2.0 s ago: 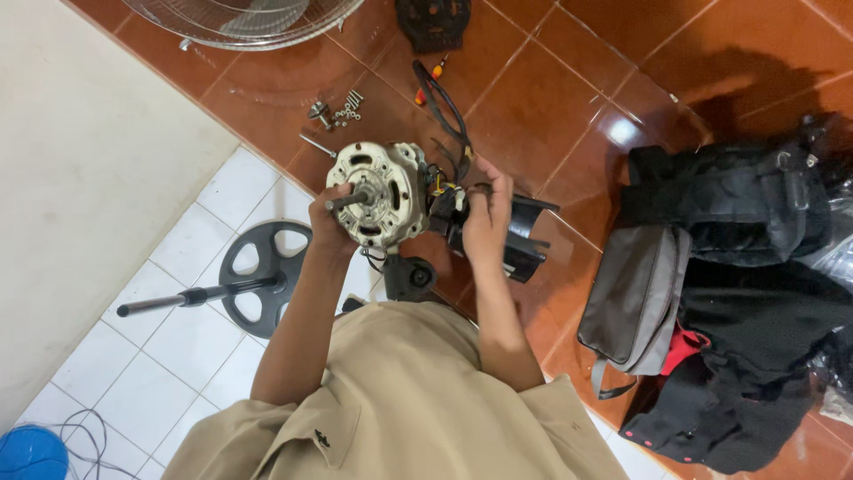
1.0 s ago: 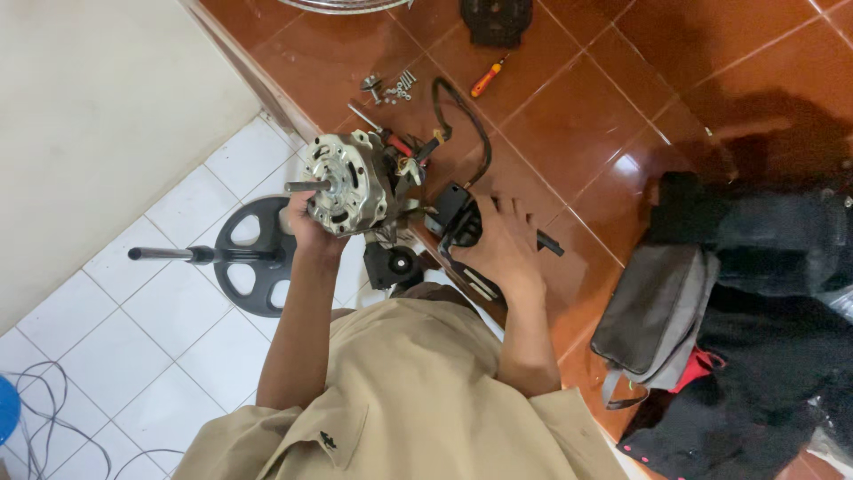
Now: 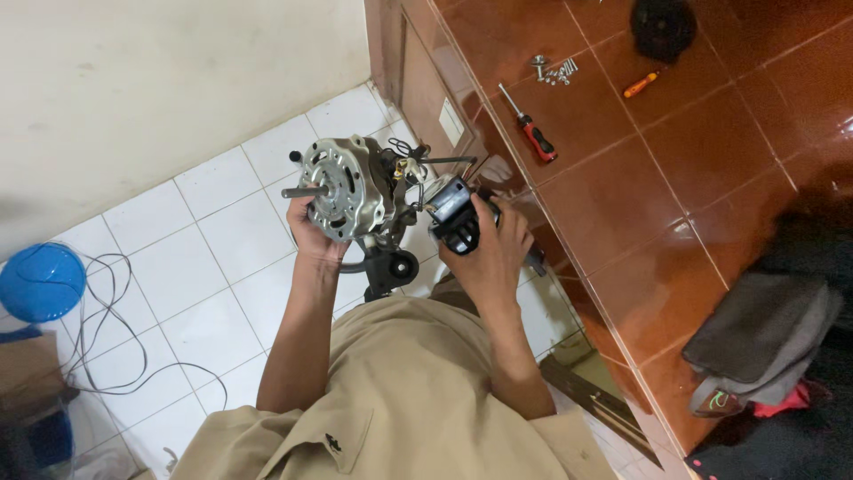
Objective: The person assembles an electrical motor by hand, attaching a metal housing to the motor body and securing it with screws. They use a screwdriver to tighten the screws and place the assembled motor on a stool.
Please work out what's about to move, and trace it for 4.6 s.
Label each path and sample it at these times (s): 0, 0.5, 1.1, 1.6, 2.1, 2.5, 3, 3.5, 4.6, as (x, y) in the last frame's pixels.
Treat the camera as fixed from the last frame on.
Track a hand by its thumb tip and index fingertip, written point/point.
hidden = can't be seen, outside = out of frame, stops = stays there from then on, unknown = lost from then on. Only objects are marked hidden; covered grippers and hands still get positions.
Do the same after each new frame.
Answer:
metal fan motor: (345, 188) (327, 199) (315, 194) (316, 149) (346, 113) (347, 98) (347, 103) (336, 117) (444, 65)
black plastic switch housing: (473, 227) (441, 226) (404, 216) (396, 169) (408, 161) (407, 147) (394, 158) (377, 183) (399, 162)
left hand: (311, 189)/(330, 170) (290, 203)/(310, 182) (283, 209)/(292, 192) (291, 168)/(298, 150) (325, 127)/(320, 111) (336, 115)/(314, 109) (331, 112)/(309, 107) (318, 124)/(296, 124) (359, 102)/(348, 100)
right hand: (444, 247)/(474, 196) (415, 243)/(451, 198) (388, 225)/(409, 187) (407, 204)/(394, 165) (411, 176)/(409, 148) (427, 134)/(404, 150) (409, 144)/(397, 132) (374, 124)/(367, 112) (464, 65)/(399, 71)

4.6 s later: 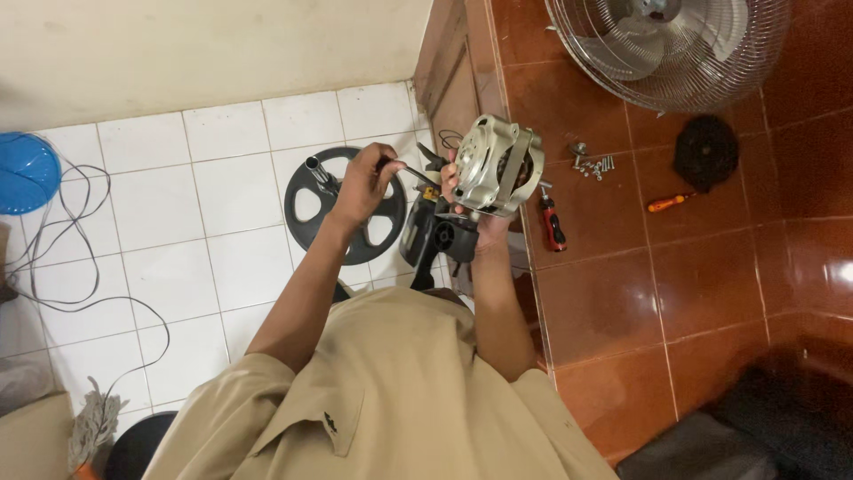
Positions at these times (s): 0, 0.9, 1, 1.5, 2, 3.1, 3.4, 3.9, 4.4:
metal fan motor: (497, 165) (480, 162) (481, 164) (501, 185) (503, 185) (470, 190) (490, 182) (455, 183) (433, 195)
black plastic switch housing: (424, 237) (427, 243) (426, 246) (428, 242) (420, 251) (391, 249) (384, 255) (403, 249) (395, 247)
left hand: (404, 165)/(393, 159) (416, 197)/(416, 179) (418, 199)/(417, 179) (432, 224)/(422, 199) (431, 227)/(422, 200) (394, 189)/(409, 209) (387, 198)/(389, 200) (416, 206)/(424, 202) (381, 180)/(394, 183)
right hand: (516, 173)/(453, 154) (498, 162)/(440, 158) (500, 163)/(443, 160) (522, 175)/(478, 157) (516, 176)/(467, 159) (496, 174)/(446, 159) (508, 169)/(462, 151) (479, 167)/(432, 159) (467, 185)/(437, 184)

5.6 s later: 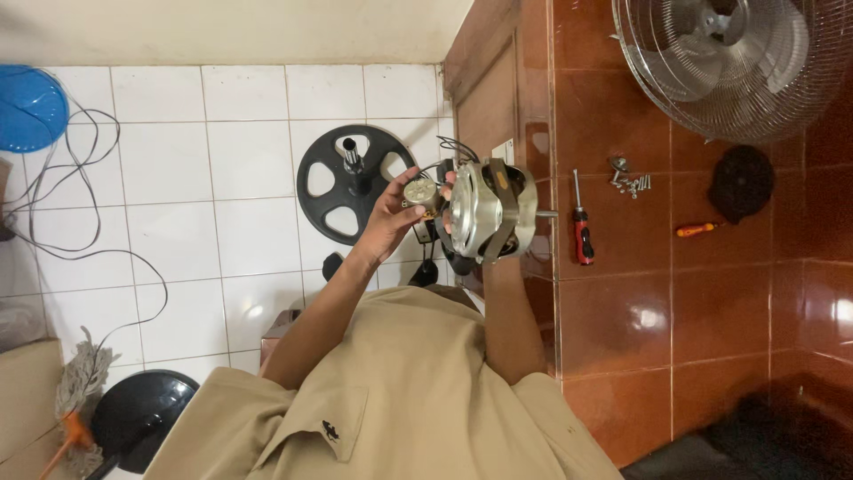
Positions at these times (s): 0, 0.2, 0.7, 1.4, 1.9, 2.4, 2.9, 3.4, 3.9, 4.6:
metal fan motor: (490, 209) (499, 216) (481, 206) (422, 172) (409, 164) (398, 160) (397, 149) (414, 140) (415, 120) (398, 104)
black plastic switch housing: (426, 233) (427, 230) (406, 227) (410, 229) (396, 220) (389, 219) (392, 210) (413, 201) (425, 195) (406, 179)
left hand: (422, 209)/(419, 171) (430, 217)/(429, 172) (417, 206)/(410, 161) (389, 179)/(382, 143) (354, 146)/(373, 131) (357, 155)/(374, 142) (340, 136)/(364, 121) (379, 144)/(381, 122) (372, 126)/(375, 106) (369, 123)/(362, 89)
right hand: (524, 178)/(466, 162) (541, 189)/(480, 168) (510, 185)/(449, 163) (462, 172)/(434, 153) (442, 168)/(434, 150) (427, 166)/(418, 151) (432, 152)/(412, 142) (446, 143)/(429, 137) (445, 122)/(429, 115) (418, 104)/(415, 84)

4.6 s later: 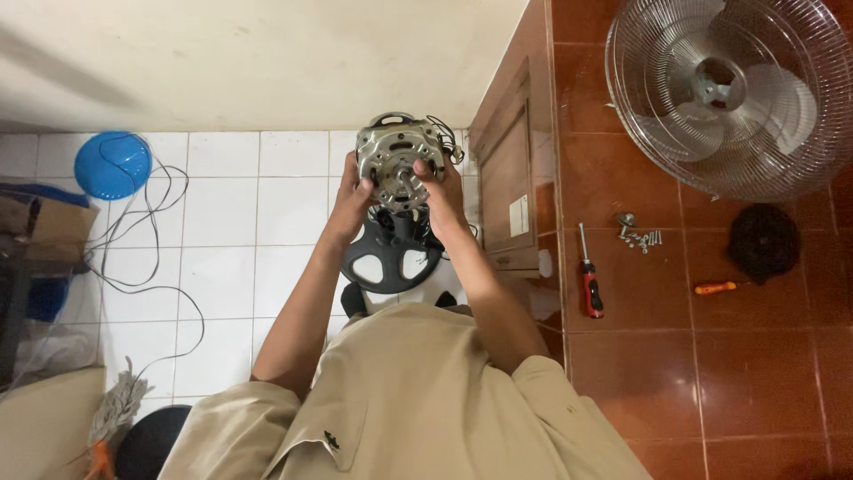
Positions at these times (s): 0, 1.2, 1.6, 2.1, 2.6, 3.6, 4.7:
metal fan motor: (401, 163) (407, 149) (403, 154) (393, 169) (405, 172) (395, 182) (415, 187)
left hand: (372, 177)/(372, 148) (391, 223)/(387, 191) (398, 217)/(388, 176) (397, 220)/(388, 187) (402, 218)/(386, 176) (385, 218)/(385, 193) (391, 219)/(386, 180)
right hand: (418, 164)/(420, 147) (430, 154)/(421, 147) (420, 165)/(423, 143) (413, 181)/(416, 149) (430, 188)/(424, 158) (425, 197)/(411, 160) (449, 205)/(431, 178)

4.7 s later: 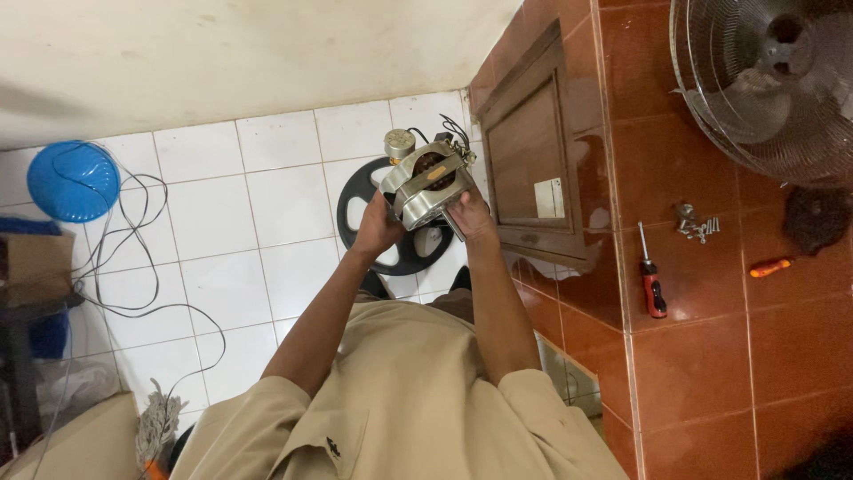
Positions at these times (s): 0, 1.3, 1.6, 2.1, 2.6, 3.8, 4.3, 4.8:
metal fan motor: (428, 183) (460, 173) (453, 175) (461, 176) (451, 178) (440, 172) stops
left hand: (407, 220)/(397, 181) (435, 216)/(423, 165) (428, 217)/(423, 179) (432, 215)/(428, 171) (427, 216)/(423, 175) (427, 207)/(427, 181) (433, 204)/(434, 184) (423, 206)/(429, 186)
right hand: (467, 199)/(442, 169) (508, 160)/(481, 149) (502, 156)/(477, 146) (509, 158)/(481, 146) (501, 162)/(475, 150) (487, 167)/(469, 161) (481, 167)/(464, 156) (494, 163)/(458, 151)

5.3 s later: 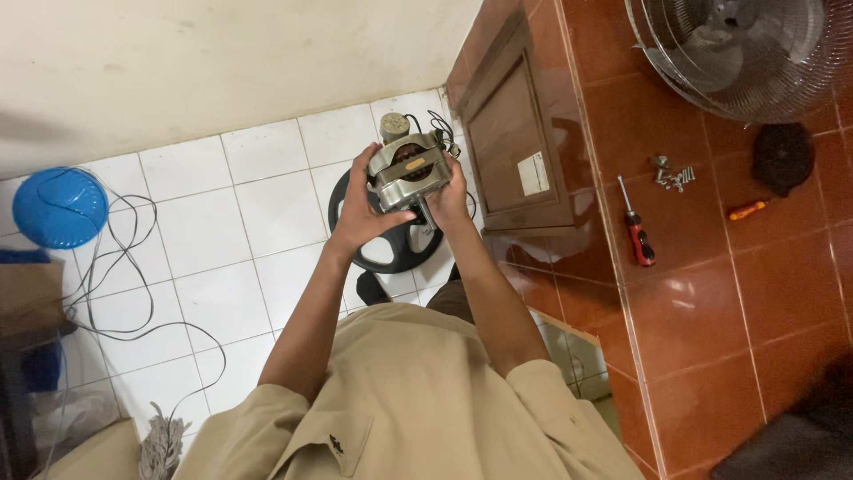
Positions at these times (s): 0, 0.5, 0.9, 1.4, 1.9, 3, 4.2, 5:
metal fan motor: (409, 171) (402, 168) (403, 166) (396, 171) (397, 174) (388, 180) (390, 181) (378, 179)
left hand: (412, 218)/(373, 147) (406, 203)/(379, 145) (402, 202)/(383, 143) (407, 203)/(372, 162) (398, 206)/(384, 180) (400, 201)/(393, 174) (412, 204)/(403, 175) (344, 201)/(339, 164)
right hand: (449, 154)/(428, 149) (431, 145)/(418, 157) (421, 153)/(415, 158) (413, 150)/(407, 158) (413, 155)/(409, 164) (361, 216)/(390, 141) (360, 202)/(393, 138) (355, 208)/(381, 141)

